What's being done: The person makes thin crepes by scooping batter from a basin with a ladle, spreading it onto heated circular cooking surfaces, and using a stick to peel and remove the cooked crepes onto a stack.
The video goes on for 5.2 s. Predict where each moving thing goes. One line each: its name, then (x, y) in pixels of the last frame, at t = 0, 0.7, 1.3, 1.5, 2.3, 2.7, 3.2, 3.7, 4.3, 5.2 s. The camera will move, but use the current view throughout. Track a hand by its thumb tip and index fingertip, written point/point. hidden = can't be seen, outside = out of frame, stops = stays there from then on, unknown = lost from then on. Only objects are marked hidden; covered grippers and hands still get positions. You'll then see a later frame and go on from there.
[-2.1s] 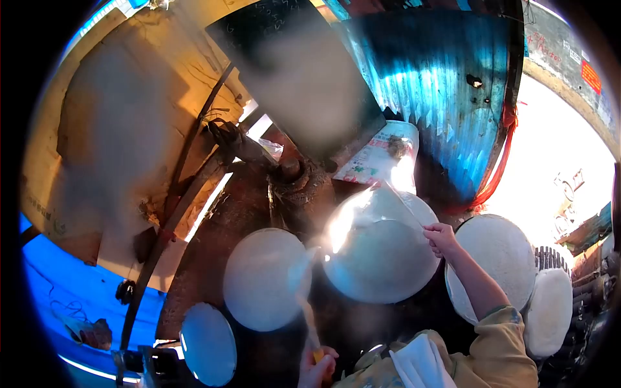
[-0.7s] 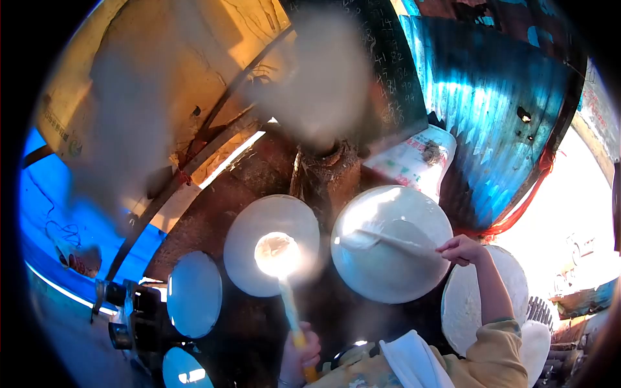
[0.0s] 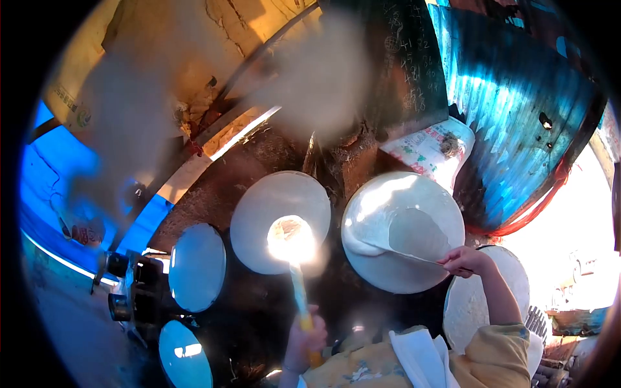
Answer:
metal ladle with yellow handle: (298, 279) (316, 298) (266, 340) (260, 347) (286, 343) (287, 339) (293, 339) (316, 340) (303, 337) (303, 317)
long flat wooden spreading stick: (417, 258) (429, 240) (354, 295) (407, 302) (407, 306) (423, 306) (444, 295) (414, 285) (423, 287) (423, 275)
left hand: (320, 326)/(317, 305) (333, 332)/(331, 312) (285, 373)/(281, 355) (279, 378)/(276, 362) (297, 380)/(299, 362) (299, 370)/(299, 354) (303, 372)/(305, 355) (320, 371)/(325, 356) (313, 368)/(315, 353) (303, 365)/(309, 341)
right hand: (447, 266)/(440, 263) (450, 261)/(446, 255) (349, 314)/(349, 307) (399, 313)/(394, 315) (404, 329)/(402, 324) (420, 336)/(419, 332) (436, 312)/(438, 304) (406, 291)/(409, 282) (422, 291)/(417, 288) (443, 295)/(437, 286)

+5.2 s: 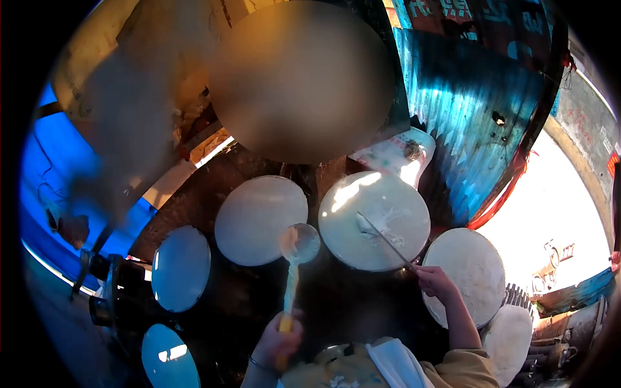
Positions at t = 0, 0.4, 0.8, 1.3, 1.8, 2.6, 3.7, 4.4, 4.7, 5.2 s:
metal ladle with yellow handle: (292, 284) (352, 241) (354, 257) (335, 254) (314, 240) (260, 280) (390, 290) (344, 298) (360, 295) (410, 288)
long flat wooden spreading stick: (396, 251) (390, 260) (386, 263) (365, 250) (378, 266) (389, 285) (514, 278) (561, 284) (592, 305) (504, 315)
large thin cooked crepe: (465, 277) (465, 277) (465, 277) (465, 277) (465, 277) (465, 277) (458, 280) (478, 300) (520, 343) (508, 341)
left hand: (296, 333)/(299, 310) (357, 280)/(356, 266) (373, 279)/(368, 275) (340, 271)/(342, 271) (314, 258)/(329, 255) (267, 306)/(273, 302) (387, 320)/(396, 312) (347, 327)/(355, 321) (355, 322)/(367, 317) (396, 311)/(411, 309)
right hand: (417, 266)/(410, 261) (409, 290)/(402, 284) (389, 270)/(385, 264) (378, 279)/(371, 270) (391, 280)/(388, 269) (385, 317)/(396, 305) (506, 280)/(505, 284) (535, 301)/(533, 305) (573, 323)/(571, 327) (501, 335)/(501, 336)

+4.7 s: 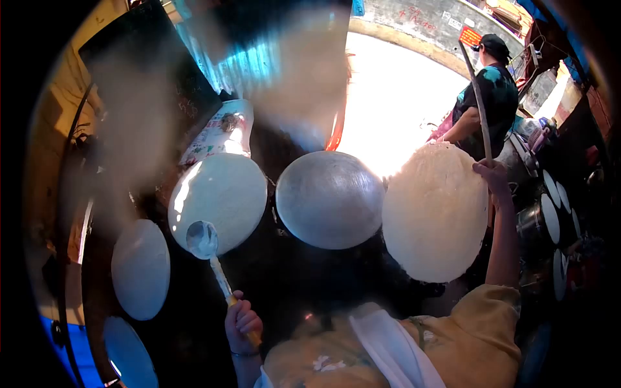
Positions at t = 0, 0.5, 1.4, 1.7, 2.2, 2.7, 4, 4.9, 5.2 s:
metal ladle with yellow handle: (219, 275) (248, 241) (236, 332) outside outside outside outside (374, 187) (356, 178)
long flat wooden spreading stick: (486, 136) (398, 200) (335, 193) (281, 349) outside outside outside (383, 214) (380, 205)
left hand: (236, 300)/(239, 290) (255, 269)/(264, 258) (264, 342)/(260, 333) outside outside outside outside (384, 206)/(374, 200) (352, 200)/(351, 186)
right hand: (475, 163)/(477, 167) (410, 219)/(411, 219) (345, 222)/(338, 210) (305, 343)/(296, 344) outside outside (310, 387)/outside (390, 239)/(389, 233) (382, 224)/(380, 221)

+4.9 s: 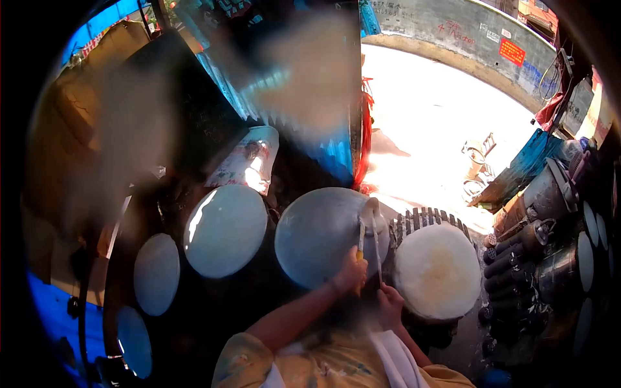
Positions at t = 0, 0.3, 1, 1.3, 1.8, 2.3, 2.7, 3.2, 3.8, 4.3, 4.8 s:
metal ladle with yellow handle: (362, 236) (349, 222) (319, 211) (297, 222) (274, 266) (242, 285) (225, 291) (234, 288) (231, 291) (244, 283) (224, 293)
long flat wooden spreading stick: (378, 262) (375, 252) (360, 245) (363, 240) (342, 238) (346, 236) (344, 235) (342, 219) (345, 254) (361, 270) (316, 276)
left hand: (368, 258)/(363, 249) (341, 246)/(344, 231) (315, 236)/(314, 222) (293, 253)/(293, 238) (276, 308)/(271, 290) (260, 331)/(258, 314) (247, 332)/(244, 315) (258, 332)/(253, 315) (257, 334)/(250, 314) (265, 326)/(261, 305) (241, 333)/(239, 314)
right hand: (381, 289)/(382, 283) (374, 274)/(373, 270) (355, 259)/(357, 256) (360, 247)/(359, 247) (350, 248)/(350, 245) (366, 247)/(363, 244) (369, 242)/(366, 240) (361, 230)/(359, 227) (367, 253)/(363, 252) (394, 267)/(387, 266) (340, 294)/(336, 286)

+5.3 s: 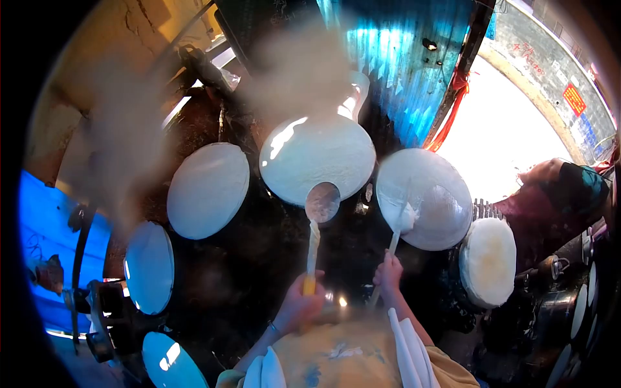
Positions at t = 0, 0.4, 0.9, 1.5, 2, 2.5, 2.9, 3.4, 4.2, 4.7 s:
metal ladle with yellow handle: (313, 243) (316, 247) (333, 245) (358, 224) (369, 223) (382, 222) (367, 229) (436, 199) (401, 201) (454, 237)
long flat wooden spreading stick: (394, 242) (401, 247) (432, 265) (438, 264) (468, 207) (452, 245) (450, 231) (440, 236) (439, 209) (466, 260)
left hand: (320, 297)/(321, 272) (320, 296)/(323, 273) (334, 291)/(338, 269) (356, 270)/(363, 249) (368, 265)/(373, 246) (380, 260)/(384, 244) (363, 274)/(369, 255) (416, 244)/(423, 226) (406, 229)/(415, 224) (445, 267)/(446, 259)
right hand: (388, 250)/(383, 250) (396, 258)/(390, 259) (429, 279)/(426, 276) (444, 283)/(444, 279) (469, 221)/(471, 216) (446, 256)/(449, 251) (452, 241)/(450, 235) (447, 256)/(443, 251) (433, 242)/(439, 231) (466, 263)/(467, 259)

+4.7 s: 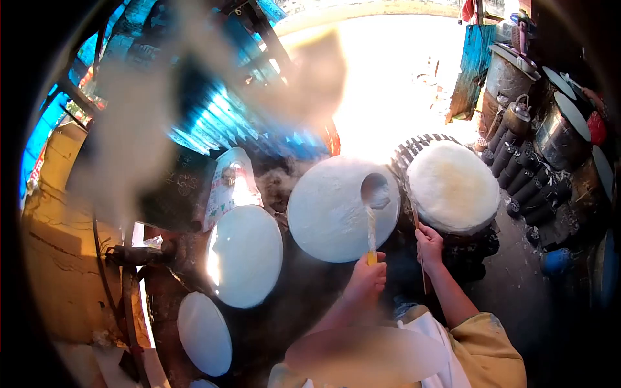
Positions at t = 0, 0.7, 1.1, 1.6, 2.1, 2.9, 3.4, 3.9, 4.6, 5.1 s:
metal ladle with yellow handle: (372, 230) (361, 225) (315, 225) (285, 238) (343, 179) (344, 179) (355, 178) (348, 183) (281, 233) (208, 377)
long flat wooden spreading stick: (416, 223) (416, 229) (374, 246) (403, 190) (377, 193) (393, 179) (383, 194) (392, 195) (355, 211) (354, 218)
left hand: (385, 262)/(384, 253) (359, 250)/(369, 238) (303, 248)/(321, 235) (301, 267)/(307, 260) (359, 192)/(356, 194) (356, 193)/(361, 190) (366, 203)/(357, 202) (368, 197)/(368, 201) (290, 248)/(293, 241) (217, 382)/(210, 377)
right hand: (417, 227)/(418, 220) (420, 238)/(416, 233) (405, 262)/(402, 251) (405, 192)/(403, 187) (381, 194)/(378, 193) (398, 186)/(393, 182) (390, 204)/(388, 201) (397, 201)/(394, 201) (375, 216)/(371, 216) (355, 218)/(353, 218)

